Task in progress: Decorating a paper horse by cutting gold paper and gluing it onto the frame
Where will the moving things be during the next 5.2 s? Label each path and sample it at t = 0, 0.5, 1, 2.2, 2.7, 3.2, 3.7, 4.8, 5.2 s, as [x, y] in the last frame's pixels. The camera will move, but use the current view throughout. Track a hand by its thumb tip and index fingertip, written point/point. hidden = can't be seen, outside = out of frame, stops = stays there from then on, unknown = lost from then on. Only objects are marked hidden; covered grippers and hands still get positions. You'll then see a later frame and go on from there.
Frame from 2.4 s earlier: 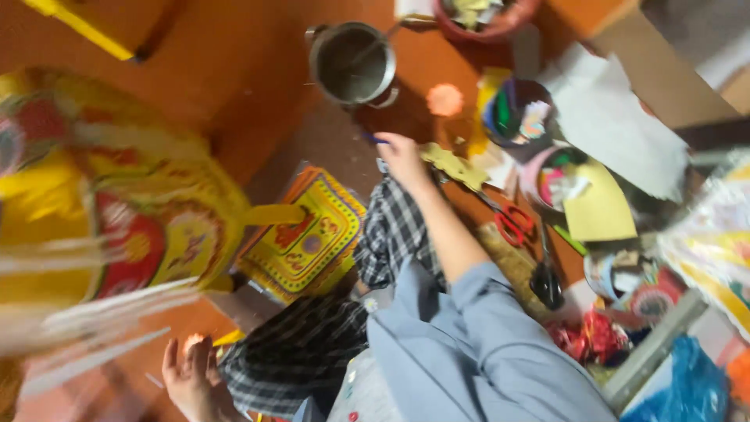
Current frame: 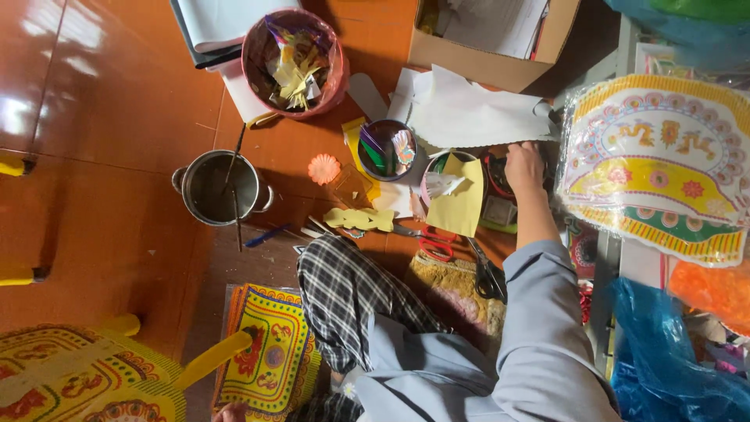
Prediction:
pointed gold paper strips: hidden hidden hidden hidden [507, 158] [361, 221] [296, 339] [352, 285] [306, 322]
right hand: [509, 154]/[511, 153] [507, 154]/[510, 157] [515, 130]/[516, 131] [506, 165]/[508, 170] [513, 155]/[508, 157] [354, 245]/[348, 236] [264, 375]/[254, 382] [285, 304]/[277, 306] [245, 322]/[229, 316]

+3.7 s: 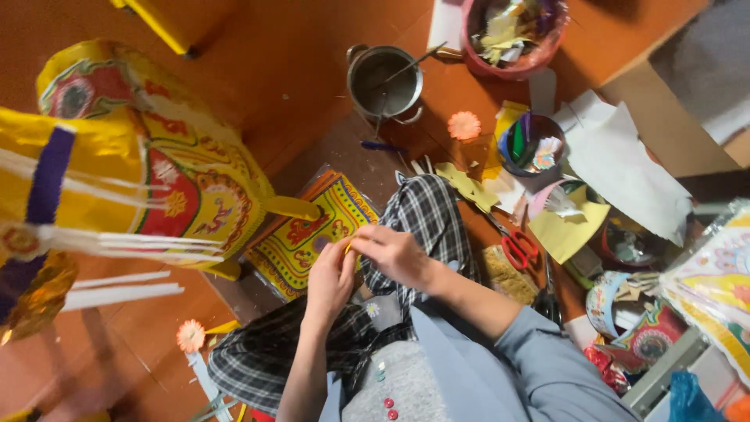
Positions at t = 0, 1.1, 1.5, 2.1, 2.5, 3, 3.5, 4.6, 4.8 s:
pointed gold paper strips: [350, 247] [419, 238] [359, 242] [353, 266] [356, 276] [350, 254] [332, 247] [313, 257] [313, 257]
left hand: [354, 251]/[354, 237] [326, 252]/[324, 234] [334, 258]/[350, 251] [324, 298]/[323, 286] [311, 306]/[313, 292] [328, 305]/[327, 312] [319, 286]/[331, 286] outside outside
right hand: [355, 244]/[347, 244] [394, 207]/[390, 202] [358, 197]/[347, 184] [324, 264]/[310, 261] [313, 286]/[321, 283] [348, 244]/[344, 245] [311, 305]/[298, 282] [350, 228]/[352, 225] [348, 234]/[348, 232]

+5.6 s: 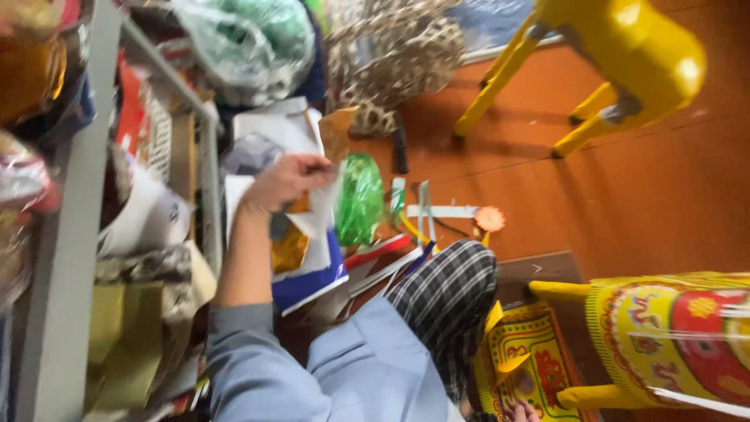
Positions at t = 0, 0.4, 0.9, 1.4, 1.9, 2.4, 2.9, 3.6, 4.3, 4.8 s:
gold foil sheet with white back: [326, 193] [518, 279] [587, 309] [567, 324] [554, 326] [525, 329] [534, 329] [541, 292] [549, 299] [545, 295]
left hand: [331, 181]/[337, 172] [497, 266]/[515, 244] [508, 302]/[530, 283] [554, 282]/[577, 263] [550, 304]/[547, 302] [520, 291]/[540, 292] [516, 272]/[540, 282] [520, 272]/[515, 267] [534, 294]/[532, 274] [526, 277]/[519, 271]
right hand: [522, 399]/[519, 394] [585, 336]/[531, 282] [605, 314]/[600, 306] [568, 318]/[562, 338] [554, 334]/[541, 342] [540, 358]/[552, 314] [564, 336]/[560, 307] [561, 326]/[576, 324] [559, 317]/[554, 334] [548, 320]/[546, 332]

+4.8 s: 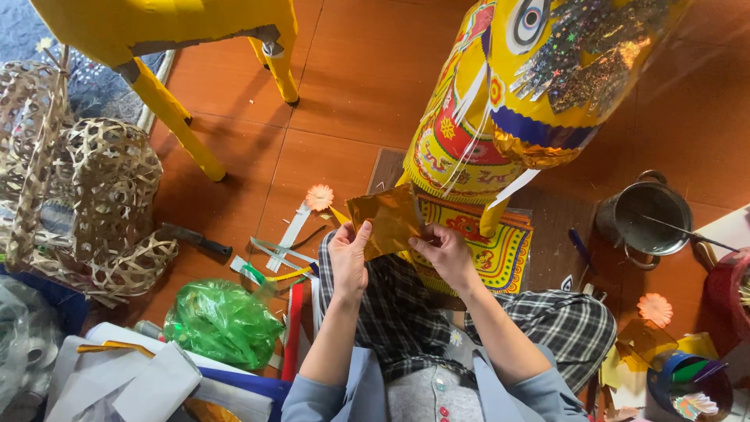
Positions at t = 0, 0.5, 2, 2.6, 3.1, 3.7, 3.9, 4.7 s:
gold foil sheet with white back: [386, 222] [386, 220] [394, 226] [396, 225] [404, 219] [402, 215] [405, 217] [396, 234]
left hand: [367, 222]/[360, 223] [377, 216]/[367, 217] [385, 224]/[373, 220] [387, 234]/[378, 229] [397, 258]/[376, 215] [369, 246]/[367, 212] [387, 252]/[385, 225] [367, 227]/[368, 223]
right hand: [405, 237]/[414, 242] [413, 233]/[421, 222] [418, 225]/[421, 234] [423, 225]/[424, 238] [429, 218]/[429, 232] [425, 225]/[422, 234] [433, 224]/[428, 231] [424, 217]/[427, 227]

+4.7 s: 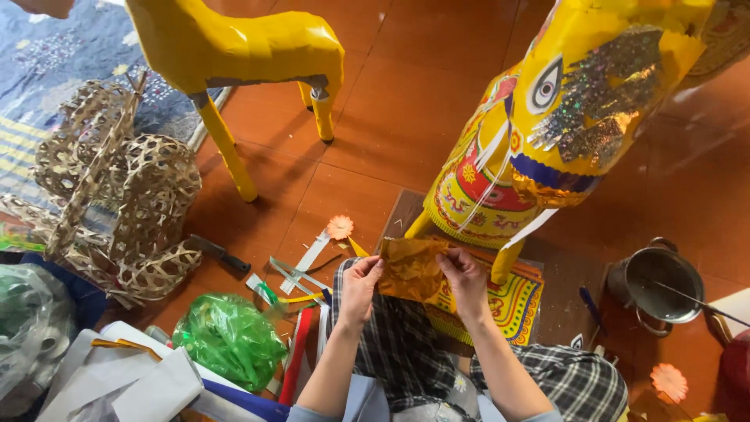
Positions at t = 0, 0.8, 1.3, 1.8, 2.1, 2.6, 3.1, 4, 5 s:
gold foil sheet with white back: [411, 268] [414, 295] [414, 291] [412, 290] [419, 310] [410, 271] [408, 278] [417, 281] [423, 290]
left hand: [384, 259]/[385, 256] [411, 283]/[418, 277] [394, 284]/[395, 280] [417, 302]/[419, 296] [412, 315]/[404, 316] [395, 262]/[395, 255] [374, 257]/[381, 253] [399, 278]/[405, 268] [386, 282]/[400, 273]
right hand: [440, 254]/[442, 264] [416, 276]/[411, 270] [427, 281]/[428, 281] [429, 298]/[419, 292] [430, 305]/[430, 302] [443, 285]/[434, 270] [429, 284]/[432, 287] [443, 280]/[447, 279] [458, 279]/[440, 280]

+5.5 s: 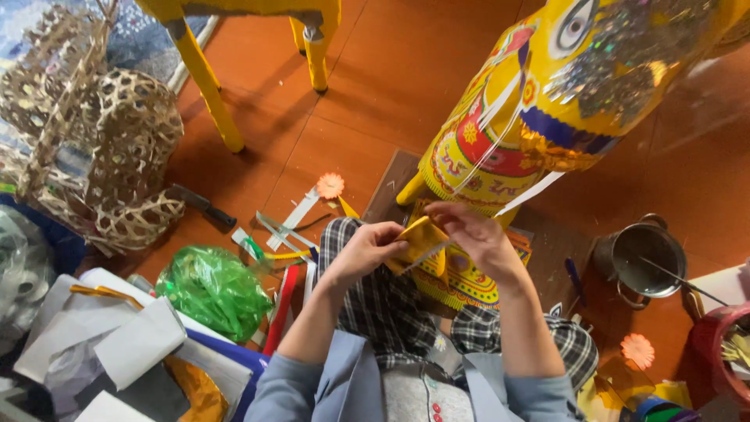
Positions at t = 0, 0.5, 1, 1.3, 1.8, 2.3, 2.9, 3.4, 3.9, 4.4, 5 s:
gold foil sheet with white back: [416, 244] [416, 229] [416, 234] [417, 234] [416, 235] [422, 243] [422, 260] [440, 252] [458, 268] [490, 294] [472, 273]
left hand: [411, 246]/[413, 239] [416, 243]/[413, 231] [407, 219]/[405, 208] [407, 219]/[405, 210] [405, 217]/[404, 212] [419, 227]/[419, 218] [415, 255]/[413, 255] [392, 237]/[397, 229] [459, 273]/[446, 275] [484, 300]/[488, 284] [474, 280]/[473, 275]
right hand: [456, 234]/[430, 226] [424, 224]/[436, 219] [427, 220]/[438, 220] [429, 216]/[440, 205] [430, 219]/[433, 218] [443, 220]/[442, 219] [434, 229]/[435, 230] [457, 225]/[458, 224] [472, 261]/[473, 252] [514, 293]/[510, 293] outside

